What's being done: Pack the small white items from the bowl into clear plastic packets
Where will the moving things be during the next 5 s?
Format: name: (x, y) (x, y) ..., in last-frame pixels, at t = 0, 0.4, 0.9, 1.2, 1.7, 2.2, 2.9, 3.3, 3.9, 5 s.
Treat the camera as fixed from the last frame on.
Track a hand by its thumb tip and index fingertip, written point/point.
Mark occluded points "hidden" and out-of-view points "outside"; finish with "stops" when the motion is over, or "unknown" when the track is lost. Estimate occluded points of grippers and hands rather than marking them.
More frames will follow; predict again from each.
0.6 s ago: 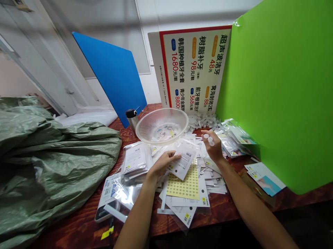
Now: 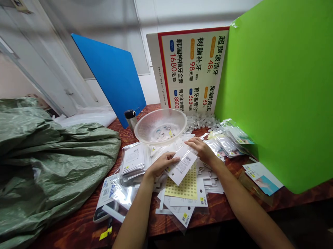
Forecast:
clear packet with printed card: (182, 163) (179, 168) (174, 179) (170, 178) (174, 172) (174, 162) (179, 169) (180, 170) (179, 168) (180, 165)
left hand: (181, 159)/(181, 162) (182, 160)/(184, 159) (180, 169)/(184, 162) (180, 162)/(181, 159) (179, 155)/(179, 152) (175, 147)/(172, 145) (182, 152)/(180, 150) (184, 153)/(181, 150) (181, 151)/(180, 149) (182, 150)/(181, 146)
right hand: (190, 149)/(183, 142) (188, 151)/(179, 143) (180, 158)/(170, 150) (179, 161)/(168, 154) (186, 145)/(173, 139) (192, 142)/(190, 132) (190, 142)/(191, 142) (185, 144)/(187, 148) (183, 148)/(181, 153) (186, 142)/(185, 141)

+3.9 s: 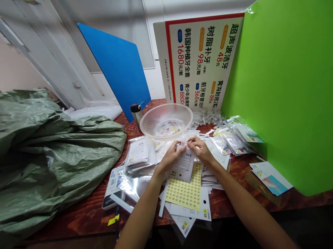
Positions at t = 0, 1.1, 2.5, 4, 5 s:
clear packet with printed card: (183, 163) (184, 160) (186, 161) (189, 143) (191, 142)
right hand: (188, 143)/(186, 148) (191, 138)/(190, 137) (194, 144)/(194, 141) (192, 140)/(191, 139) (195, 137)/(195, 136)

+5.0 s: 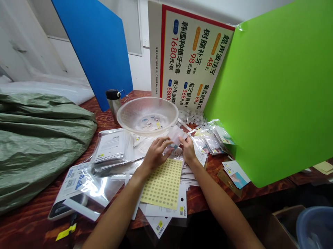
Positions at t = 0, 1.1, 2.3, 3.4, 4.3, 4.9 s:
clear packet with printed card: (175, 140) (171, 153) (218, 126) (216, 131) stops
left hand: (172, 148)/(174, 143) (168, 140)/(169, 146) (167, 138)/(170, 138) (162, 136)/(168, 139) (157, 134)/(164, 138) (159, 134)/(165, 138)
right hand: (179, 136)/(179, 134) (180, 138)/(178, 140) (222, 130)/(225, 128) (219, 134)/(221, 134) (186, 119)/(188, 118) (186, 120)/(186, 120)

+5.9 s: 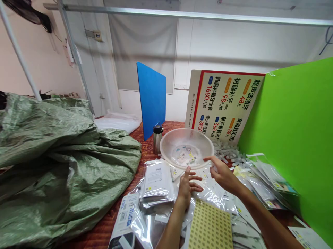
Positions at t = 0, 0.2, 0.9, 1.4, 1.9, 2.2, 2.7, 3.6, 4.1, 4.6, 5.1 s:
handful of small white pieces: (214, 168) (214, 170) (216, 178) (216, 183) (218, 189) hidden hidden (223, 192) (227, 189) hidden hidden
left hand: (188, 166)/(195, 173) (193, 171)/(197, 175) (196, 170)/(198, 172) (210, 184)/(210, 179) (211, 189)/(220, 180) (225, 219)/(227, 187) (227, 217)/(229, 193) (225, 212)/(224, 183) (222, 209)/(225, 184) (228, 213)/(226, 189) (225, 210)/(227, 191)
right hand: (210, 169)/(203, 162) (207, 165)/(197, 158) (198, 156)/(195, 151) (218, 181)/(212, 172) (216, 190)/(211, 184) (213, 195)/(211, 191) (216, 201)/(211, 188) (217, 195)/(211, 188) (220, 188)/(216, 183) (213, 194)/(210, 190) (214, 196)/(211, 191)

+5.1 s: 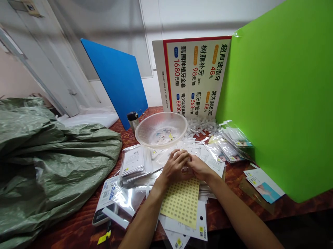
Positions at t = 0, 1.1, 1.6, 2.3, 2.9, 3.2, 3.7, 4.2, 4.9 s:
clear packet with printed card: hidden hidden hidden hidden hidden hidden (204, 160) (202, 127) (183, 158)
handful of small white pieces: hidden (188, 159) (200, 148) (201, 153) (201, 153) (201, 153) (204, 154) (223, 141) (202, 147)
left hand: (192, 172)/(193, 157) (188, 169)/(187, 155) (188, 164)/(183, 147) (189, 168)/(186, 158) (189, 168)/(186, 158) (189, 167)/(186, 158) (189, 167)/(186, 158) (182, 156)/(186, 155) (181, 156)/(182, 161)
right hand: (179, 163)/(180, 160) (183, 164)/(179, 162) (194, 150)/(194, 146) (199, 156)/(199, 153) (198, 156)/(197, 153) (197, 157)/(198, 155) (197, 156)/(198, 155) (214, 138)/(213, 139) (194, 149)/(193, 144)

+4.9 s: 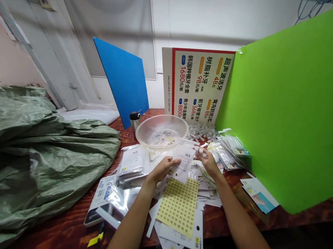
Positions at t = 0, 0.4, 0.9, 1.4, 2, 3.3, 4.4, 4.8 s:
clear packet with printed card: (183, 162) (181, 167) (182, 168) (179, 152) (175, 150) (174, 150) (174, 150) (171, 148)
handful of small white pieces: (202, 152) (200, 155) (199, 156) (200, 156) (202, 154) (198, 158) (195, 157) (190, 155)
left hand: (182, 159)/(182, 165) (184, 166)/(181, 171) (183, 165)/(182, 169) (173, 156)/(179, 150) (169, 155)/(178, 147) (173, 156)/(179, 150) (174, 157)/(181, 151) (170, 155)/(178, 149)
right hand: (194, 153)/(193, 149) (192, 157)/(190, 153) (192, 156)/(191, 153) (193, 155)/(191, 150) (194, 155)/(194, 155) (189, 155)/(189, 146) (191, 156)/(186, 155) (191, 155)/(188, 153)

